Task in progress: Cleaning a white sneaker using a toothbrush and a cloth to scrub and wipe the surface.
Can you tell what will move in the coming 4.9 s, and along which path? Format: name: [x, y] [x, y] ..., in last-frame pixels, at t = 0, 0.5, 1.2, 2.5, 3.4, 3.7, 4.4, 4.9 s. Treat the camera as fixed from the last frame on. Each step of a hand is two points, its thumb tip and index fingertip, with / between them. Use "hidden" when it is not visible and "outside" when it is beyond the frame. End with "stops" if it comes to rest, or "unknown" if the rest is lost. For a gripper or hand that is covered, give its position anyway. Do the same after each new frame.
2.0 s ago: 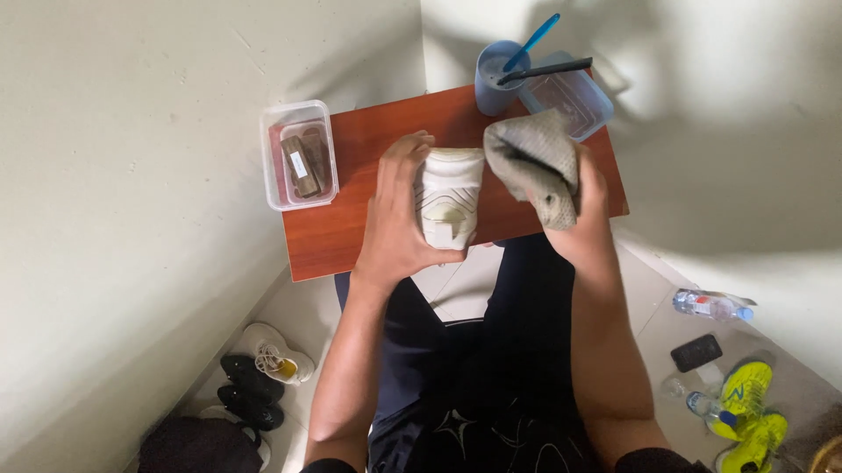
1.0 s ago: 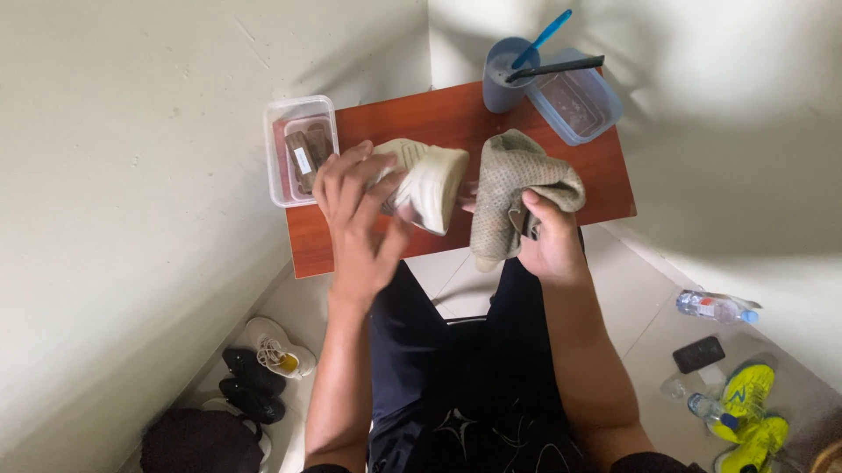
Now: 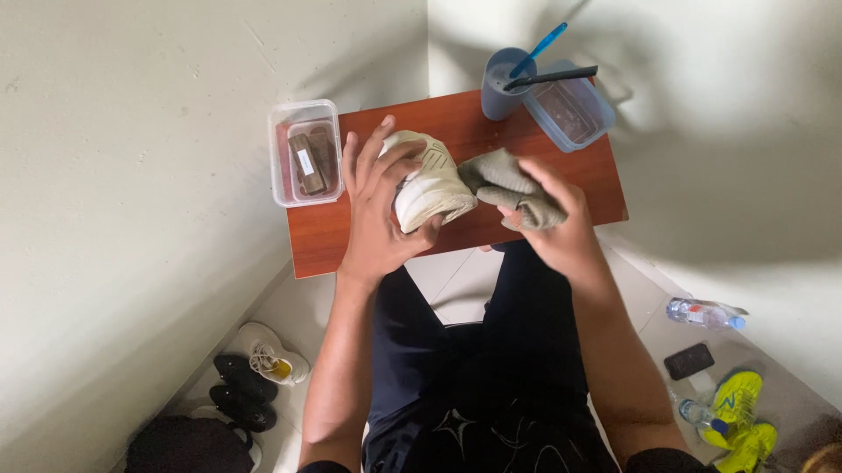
white and beige sneaker: [429, 184] [432, 184] [431, 186] [460, 240] [452, 180] [461, 175] [453, 180] [453, 180]
grey-green cloth: [513, 188] [501, 199] [503, 216] [558, 231] [509, 209] [516, 205] [582, 186] [568, 183]
left hand: [448, 214]/[429, 165] [458, 221]/[441, 172] [448, 223]/[428, 170] [475, 294]/[493, 249] [452, 258]/[471, 246] [482, 252]/[485, 221] [556, 213]/[571, 184] [547, 225]/[565, 187]
right hand: [494, 213]/[515, 167] [480, 236]/[492, 200] [496, 231]/[503, 193] [568, 226]/[574, 196] [515, 197]/[532, 184] [521, 191]/[537, 180] [572, 190]/[616, 170] [553, 200]/[578, 166]

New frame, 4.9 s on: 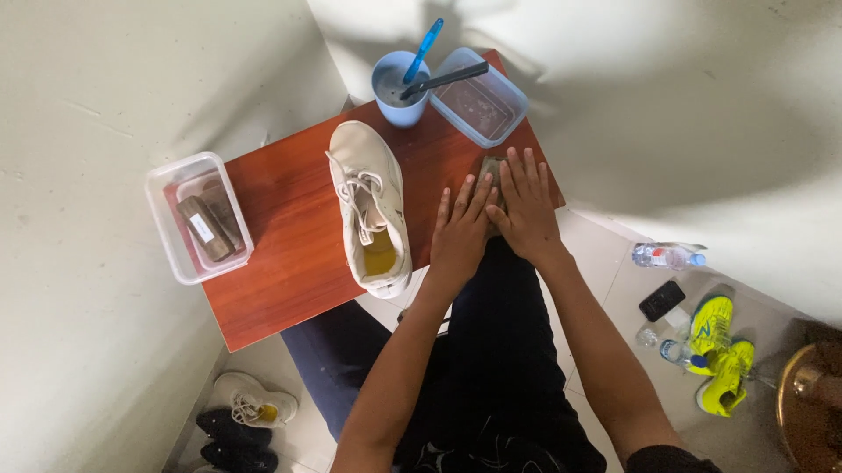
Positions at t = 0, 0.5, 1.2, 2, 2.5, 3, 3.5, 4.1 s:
white and beige sneaker: [370, 208] [370, 208] [370, 208] [377, 197] [379, 224] stops
grey-green cloth: [495, 184] [494, 182] [493, 194] [503, 204] stops
left hand: [486, 229]/[494, 188] [491, 227]/[496, 190] [482, 234]/[481, 203] [403, 278]/[388, 270] [341, 294]/[334, 275] [311, 253]/[309, 259] [304, 254]/[296, 236] [353, 298]/[306, 242]
right hand: [483, 208]/[503, 162] [487, 207]/[506, 158] [485, 199]/[504, 155] [423, 258]/[393, 232] [409, 278]/[384, 251] [404, 264]/[380, 221] [399, 254]/[382, 212] [377, 280]/[376, 231]

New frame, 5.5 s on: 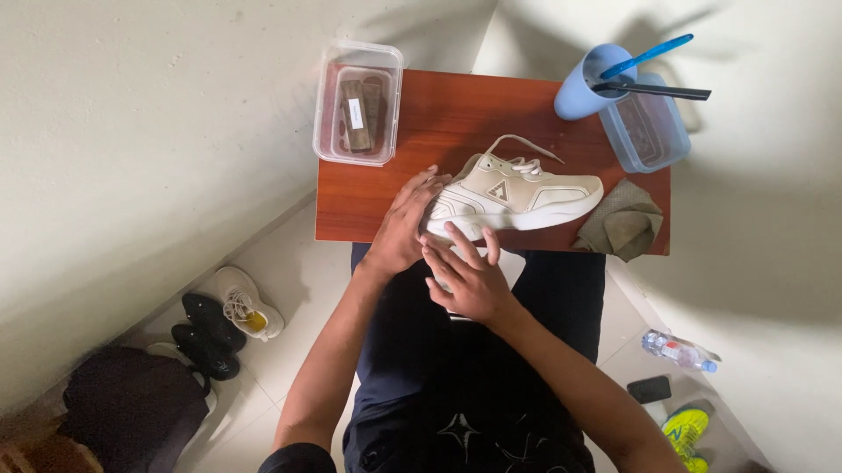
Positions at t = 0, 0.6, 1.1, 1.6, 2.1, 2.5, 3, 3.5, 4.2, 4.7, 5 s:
left hand: [459, 240]/[444, 183] [459, 235]/[439, 177] [461, 233]/[438, 173] [458, 233]/[436, 175] [460, 238]/[436, 173] [463, 236]/[438, 178] [461, 239]/[438, 176] [461, 240]/[440, 194] [463, 236]/[443, 215] stops
right hand: [427, 275]/[419, 245] [459, 270]/[445, 262] [453, 283]/[442, 281] [425, 275]/[420, 273] [478, 265]/[477, 257] [426, 291]/[440, 286] [459, 279]/[468, 273] [472, 288]/[481, 279] [493, 300]/[503, 293] [480, 288]/[493, 282] [461, 317]/[473, 311]

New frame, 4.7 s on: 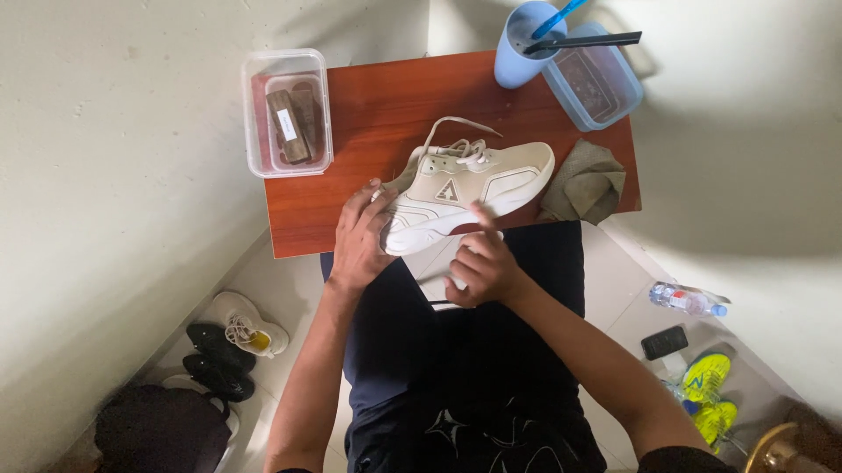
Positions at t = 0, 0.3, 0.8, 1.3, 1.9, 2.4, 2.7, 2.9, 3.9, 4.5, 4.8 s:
white and beige sneaker: [464, 193] [462, 192] [458, 189] [455, 177] [467, 162] [440, 167] stops
blue toothbrush: [558, 17] [558, 17] [558, 17] [558, 17] [558, 17] [558, 17] [558, 17] [558, 17] [564, 29] [590, 58] [581, 68]
black toothbrush: [584, 42] [584, 42] [584, 42] [584, 42] [584, 42] [584, 42] [578, 37] [577, 26] [580, 18] outside outside
left hand: [412, 221]/[390, 213] [414, 225]/[389, 211] [413, 225]/[385, 206] [420, 225]/[387, 194] [444, 193]/[421, 159] [531, 141]/[525, 90] [540, 118]/[538, 65] [540, 120]/[543, 71] [552, 148]/[549, 103] [576, 116]/[567, 80] [567, 120]/[559, 87]
right hand: [442, 279]/[458, 270] [428, 311]/[443, 301] [503, 234]/[519, 226] [464, 278]/[479, 263] [483, 250]/[472, 236] [585, 112]/[582, 113] [629, 17]/[618, 25] [603, 1]/[588, 20] [577, 35]/[580, 9] [612, 73]/[623, 67] [602, 104]/[606, 99]

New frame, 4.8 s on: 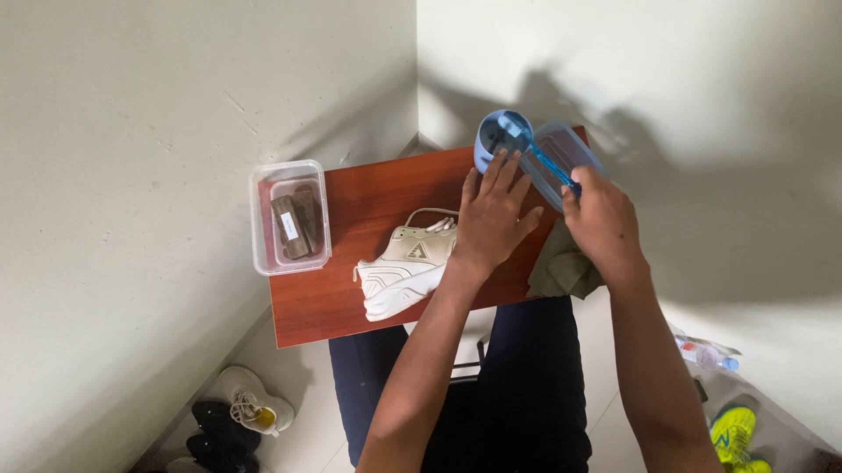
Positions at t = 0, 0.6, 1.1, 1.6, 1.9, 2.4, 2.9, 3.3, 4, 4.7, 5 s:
blue toothbrush: [546, 160] [532, 159] [530, 165] [527, 168] [534, 175] [526, 170] [530, 172] [555, 177] [537, 165] [595, 203] [585, 190]
left hand: [537, 209]/[528, 178] [534, 217]/[529, 185] [528, 208]/[522, 180] [524, 210]/[519, 182] [523, 211]/[519, 185] [518, 211]/[514, 186] [516, 210]/[510, 187] [520, 212]/[514, 187] [553, 229]/[551, 202] [555, 223]/[569, 217] [554, 215]/[562, 219]
right hand: [570, 190]/[575, 184] [563, 206]/[557, 175] [550, 209]/[549, 181] [545, 207]/[543, 185] [542, 209]/[547, 186] [540, 207]/[542, 187] [549, 208]/[546, 188] [565, 210]/[564, 196] [562, 205]/[554, 187] [609, 220]/[610, 219] [601, 212]/[602, 215]

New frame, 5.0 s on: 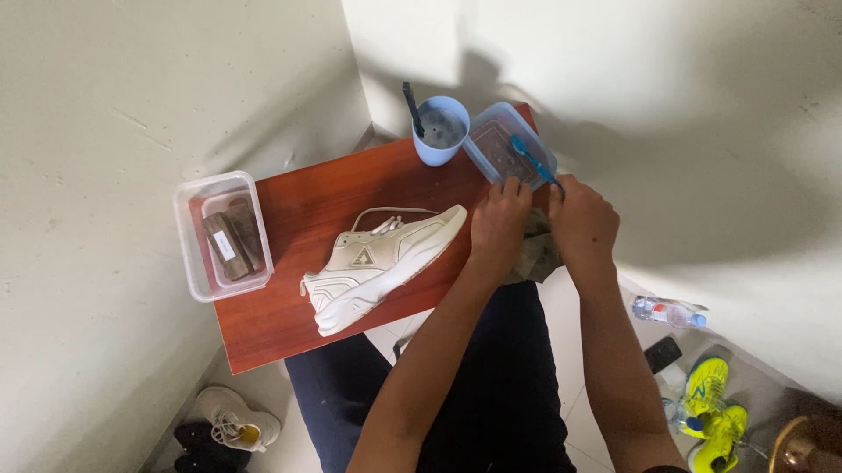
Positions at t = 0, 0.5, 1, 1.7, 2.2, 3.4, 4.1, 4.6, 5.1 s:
white and beige sneaker: [380, 265] [380, 265] [380, 265] [380, 265] [380, 265] [389, 237] [409, 241] [403, 243] [399, 235]
blue toothbrush: [538, 167] [506, 170] [541, 171] [561, 193] [550, 198] [379, 288] [391, 276] [380, 290] [388, 291]
left hand: [510, 196]/[518, 199] [513, 201]/[520, 204] [528, 223]/[526, 196] [523, 227]/[525, 206] [526, 235]/[521, 205] [369, 304]/[318, 256] [399, 308]/[342, 274] [397, 312]/[337, 297] [395, 300]/[343, 297]
right hand: [557, 188]/[559, 190] [535, 183]/[534, 190] [569, 199]/[557, 206] [583, 225]/[577, 221] [571, 229]/[570, 224] [414, 314]/[406, 290] [425, 310]/[415, 279] [422, 312]/[404, 289] [424, 316]/[403, 293]

